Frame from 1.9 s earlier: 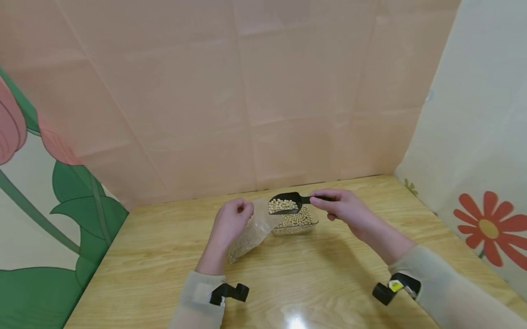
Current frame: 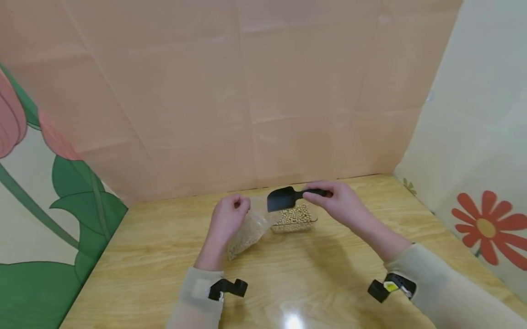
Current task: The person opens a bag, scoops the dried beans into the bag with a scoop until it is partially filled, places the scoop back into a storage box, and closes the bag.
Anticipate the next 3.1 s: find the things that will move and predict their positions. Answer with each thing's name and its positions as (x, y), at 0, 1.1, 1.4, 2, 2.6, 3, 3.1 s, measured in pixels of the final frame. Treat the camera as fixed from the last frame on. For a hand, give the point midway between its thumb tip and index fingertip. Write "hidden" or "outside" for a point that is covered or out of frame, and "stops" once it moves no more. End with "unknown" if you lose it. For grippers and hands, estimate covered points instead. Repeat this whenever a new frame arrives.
black plastic scoop: (287, 197) (304, 207) (302, 211) (304, 212) (306, 207) stops
left hand: (257, 204) (248, 204) stops
right hand: (313, 193) (329, 204) (326, 206) (326, 209) (325, 200) (321, 198) (321, 200)

